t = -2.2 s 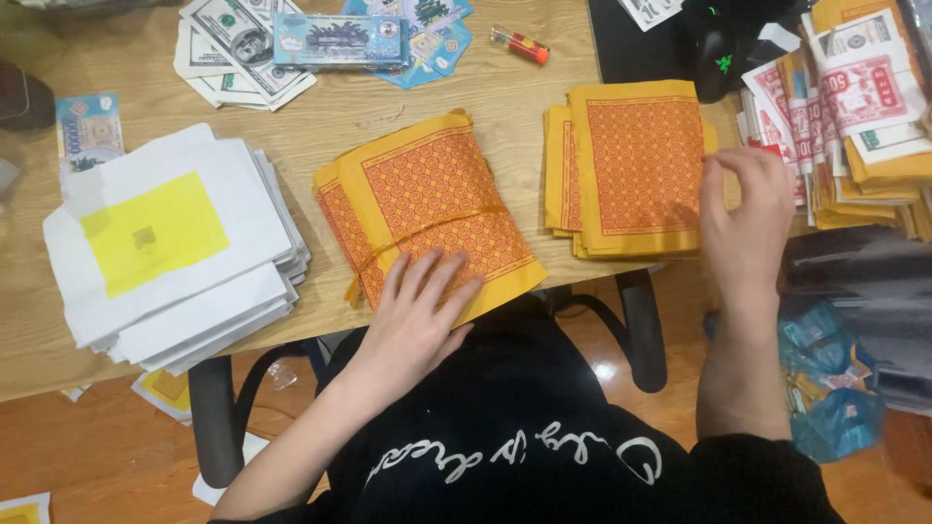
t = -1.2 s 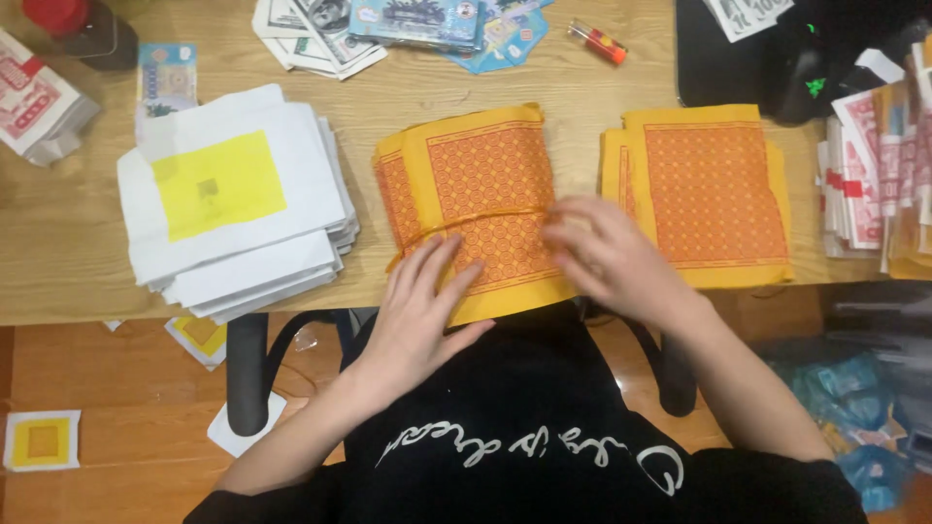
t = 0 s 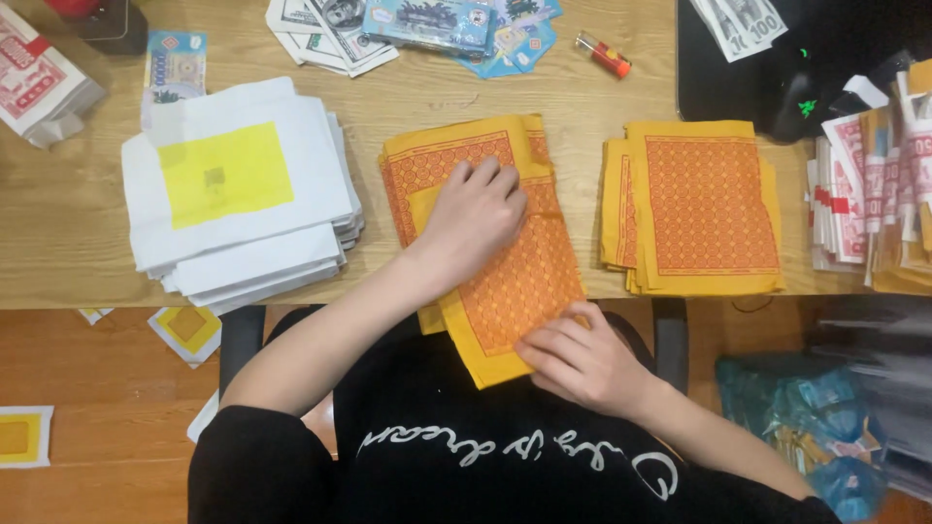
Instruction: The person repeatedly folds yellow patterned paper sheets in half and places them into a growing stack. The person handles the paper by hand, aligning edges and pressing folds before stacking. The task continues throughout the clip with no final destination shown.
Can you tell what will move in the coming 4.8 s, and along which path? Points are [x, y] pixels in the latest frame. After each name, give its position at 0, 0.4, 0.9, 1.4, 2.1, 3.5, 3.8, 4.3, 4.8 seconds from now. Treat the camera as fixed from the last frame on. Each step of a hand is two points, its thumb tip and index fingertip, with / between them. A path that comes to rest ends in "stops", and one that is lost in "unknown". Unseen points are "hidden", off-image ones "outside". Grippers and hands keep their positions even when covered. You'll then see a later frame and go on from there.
yellow patterned paper sheets: hidden hidden hidden hidden [565, 190] [556, 188] [560, 188] [555, 190] [536, 197]
yellow patterned paper sheets: [510, 277] [563, 328] [657, 368] [529, 178] [503, 166] [495, 162] [492, 163] [490, 165] [492, 174]
left hand: [519, 207]/[510, 208] [571, 258]/[570, 239] [591, 301]/[613, 287] [531, 200]/[509, 201] [549, 240]/[528, 177] [542, 230]/[526, 181] [540, 229]/[525, 180] [536, 231]/[524, 182] [522, 230]/[512, 189]
right hand: [525, 367]/[517, 351] [660, 424]/[624, 381] [836, 340]/[793, 312] [610, 248]/[609, 176] [533, 271]/[563, 156] [532, 268]/[551, 160] [529, 258]/[548, 161] [530, 259]/[546, 162] [531, 259]/[525, 173]

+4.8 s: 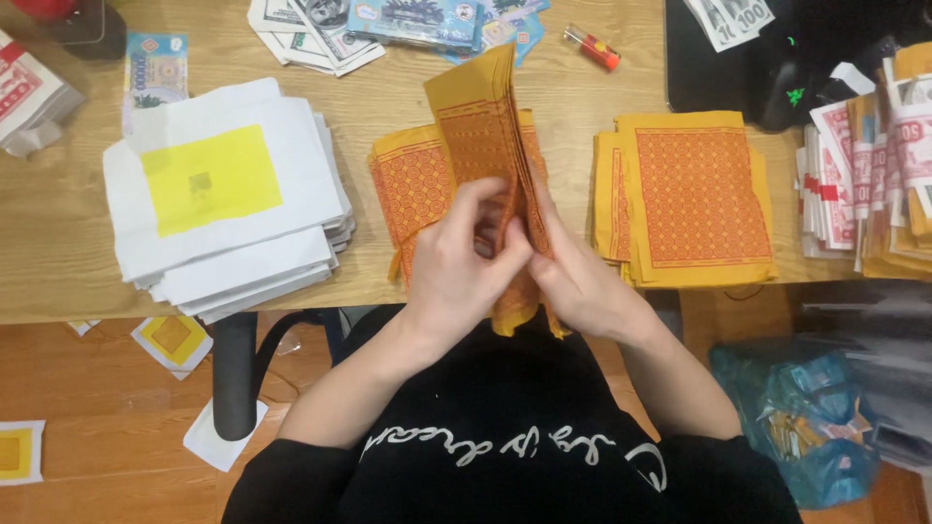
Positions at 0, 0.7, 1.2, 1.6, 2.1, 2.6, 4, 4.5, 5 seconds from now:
yellow patterned paper sheets: [530, 189] [716, 189] [701, 192] [701, 192] hidden hidden hidden hidden hidden
yellow patterned paper sheets: [484, 167] [462, 184] [469, 182] [615, 224] [708, 194] [707, 186] [701, 193] stops
left hand: [517, 224]/[505, 182] [456, 185]/[450, 151] [465, 191]/[456, 154] [597, 244]/[581, 190] [528, 306]/[542, 278] [517, 311]/[533, 281] [467, 320]/[430, 241] [463, 322]/[434, 246] [478, 312]/[470, 260]
right hand: [526, 253]/[518, 165] [704, 252]/[730, 229] [680, 295]/[660, 276] [644, 280]/[663, 243] [740, 245]/[725, 241] [736, 248]/[717, 244] [502, 319]/[518, 244] [518, 310]/[542, 236] [562, 276]/[550, 213]

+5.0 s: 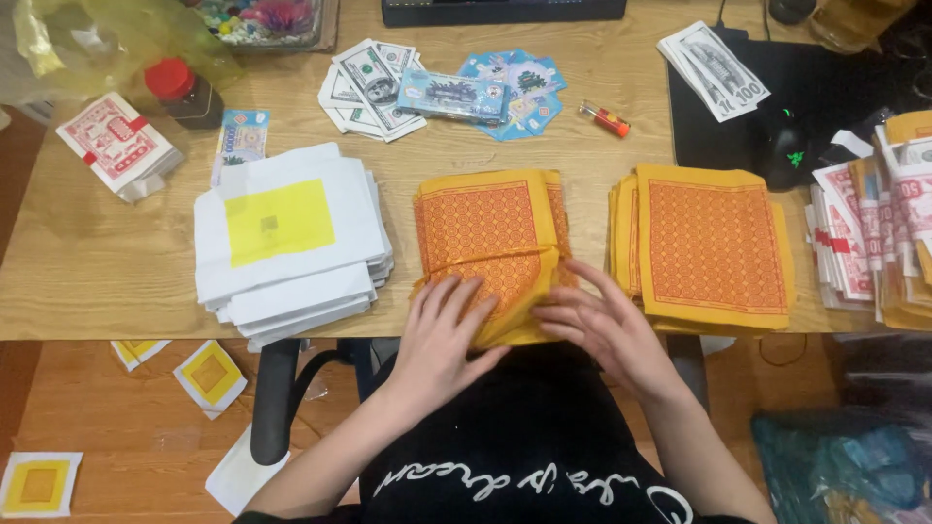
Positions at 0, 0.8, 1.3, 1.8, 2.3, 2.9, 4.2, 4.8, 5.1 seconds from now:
yellow patterned paper sheets: hidden hidden hidden hidden hidden [536, 249] [536, 254] [550, 257] [701, 209]
yellow patterned paper sheets: [484, 255] [486, 254] [501, 293] [543, 303] [519, 241] [518, 255] [515, 260] [507, 271] [460, 242]
left hand: [502, 348]/[495, 299] [501, 332]/[496, 301] [526, 376]/[527, 356] [504, 359]/[511, 299] [542, 300]/[497, 208] [536, 288]/[511, 217] [520, 282]/[511, 226] [501, 281]/[502, 235] [428, 243]/[434, 213]
right hand: [578, 313]/[567, 259] [552, 289]/[527, 247] [552, 341]/[526, 327] [592, 264]/[602, 236] [516, 273]/[526, 229] [535, 252]/[543, 266] [536, 254]/[534, 255] [542, 265]/[548, 265] [797, 205]/[787, 215]

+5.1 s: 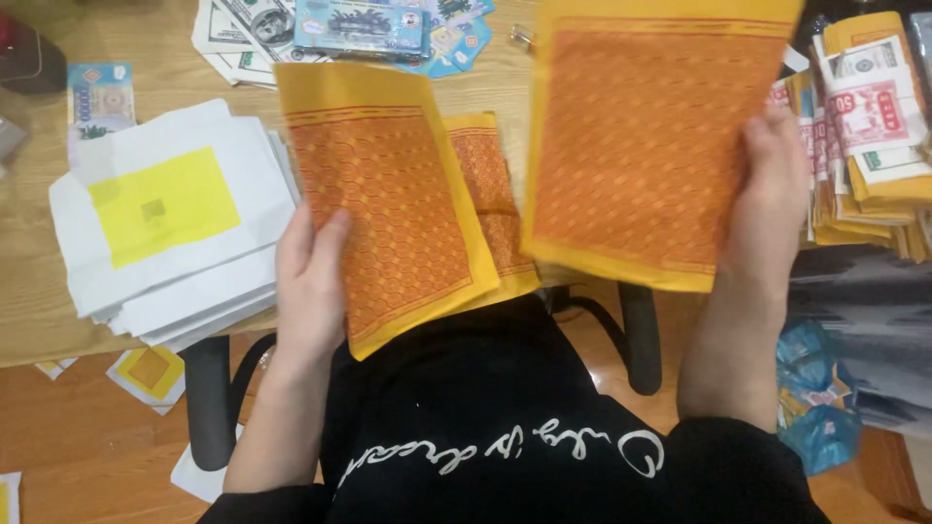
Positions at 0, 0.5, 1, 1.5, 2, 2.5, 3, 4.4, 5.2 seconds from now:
yellow patterned paper sheets: [648, 143] [680, 154] [659, 174] [654, 183] hidden hidden hidden hidden hidden
yellow patterned paper sheets: [386, 208] [390, 207] [396, 212] [503, 254] [644, 163] [663, 184] [659, 181] [646, 193] [646, 193]
yellow patterned paper sheets: hidden hidden hidden hidden [449, 215] [449, 215] [449, 215] [452, 219] [506, 281]
left hand: [346, 214]/[349, 177] [334, 209]/[332, 167] [345, 216]/[348, 175] [510, 235]/[460, 193] [643, 253]/[668, 204] [644, 247]/[651, 235] [612, 250]/[624, 219] [349, 264]/[400, 247] [432, 293]/[415, 211]
right hand: [748, 130]/[737, 143] [717, 206]/[715, 194] [675, 237]/[668, 229] [550, 314]/[547, 280] [685, 245]/[712, 218] [715, 226]/[705, 208] [741, 243]/[749, 215] [481, 319]/[473, 265] [556, 288]/[578, 300]

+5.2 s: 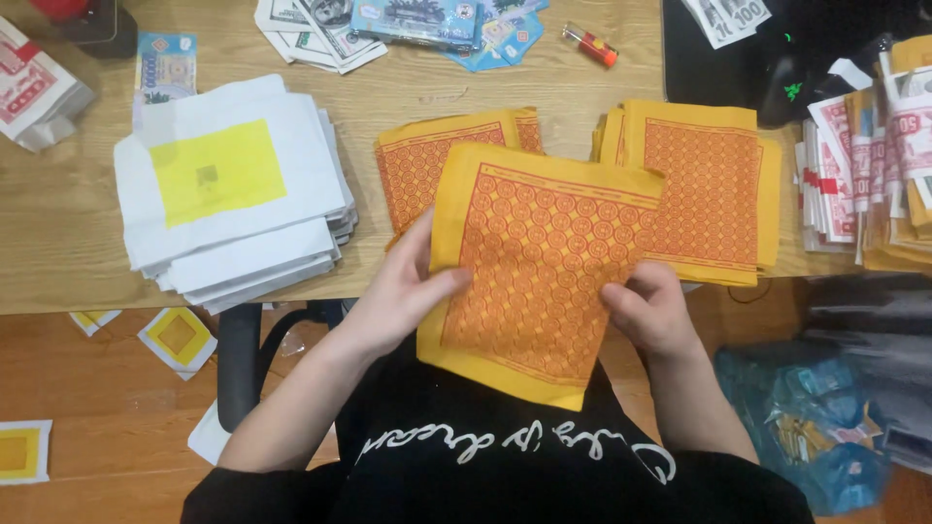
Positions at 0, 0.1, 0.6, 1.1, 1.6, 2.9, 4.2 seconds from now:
yellow patterned paper sheets: hidden hidden hidden [545, 226] [540, 226] [533, 229] [693, 188]
yellow patterned paper sheets: [539, 274] [546, 256] [539, 233] [524, 230] [516, 230] [504, 233] [462, 193]
left hand: [471, 274]/[461, 192] [470, 243]/[451, 159] [553, 291]/[520, 207] [542, 291]/[516, 216] [537, 277]/[516, 208] [537, 275]/[507, 202] [427, 208]/[406, 186]
right hand: [591, 284]/[612, 298] [587, 269]/[618, 291] [527, 228]/[524, 194] [529, 234]/[536, 191] [526, 241]/[526, 186] [518, 236]/[535, 197] [726, 272]/[697, 259]

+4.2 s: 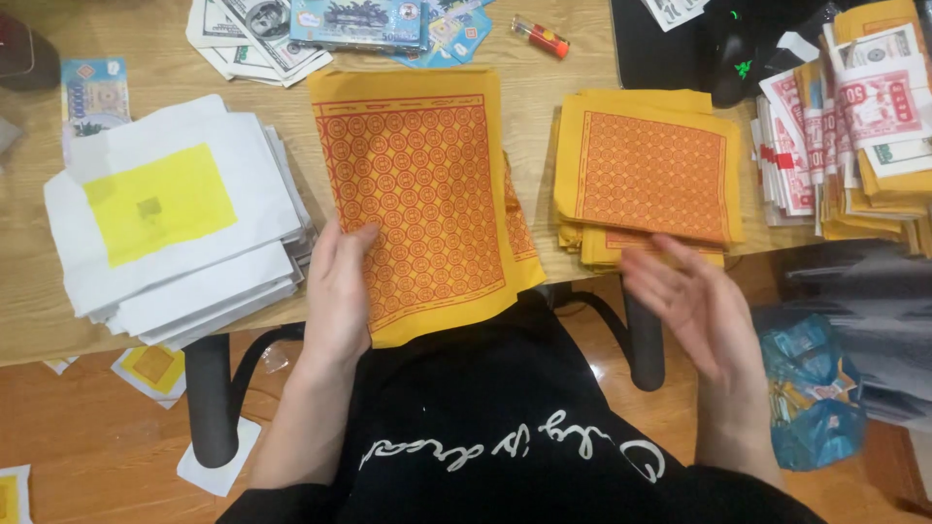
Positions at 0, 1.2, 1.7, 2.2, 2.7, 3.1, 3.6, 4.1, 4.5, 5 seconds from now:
yellow patterned paper sheets: [415, 204] [659, 167] [668, 171] [661, 175] stops
yellow patterned paper sheets: hidden [423, 216] [423, 216] [423, 216] [423, 216] [421, 213] [481, 315] [449, 224] [471, 193] [490, 242]
left hand: [377, 225]/[357, 200] [605, 266]/[600, 225] [612, 257]/[605, 221] [540, 331]/[562, 300] [467, 311]/[464, 267] [426, 270]/[434, 247] [428, 419]/[431, 353] [421, 255]/[414, 276] [488, 282]/[464, 200] [495, 285]/[457, 190]
right hand: [688, 258]/[661, 245] [712, 236]/[682, 214] [685, 260]/[671, 270] [619, 278]/[598, 289] [534, 265]/[523, 249] [527, 266]/[519, 242] [534, 327]/[508, 312] [525, 180]/[547, 118] [477, 270]/[482, 198] [494, 245]/[486, 234]

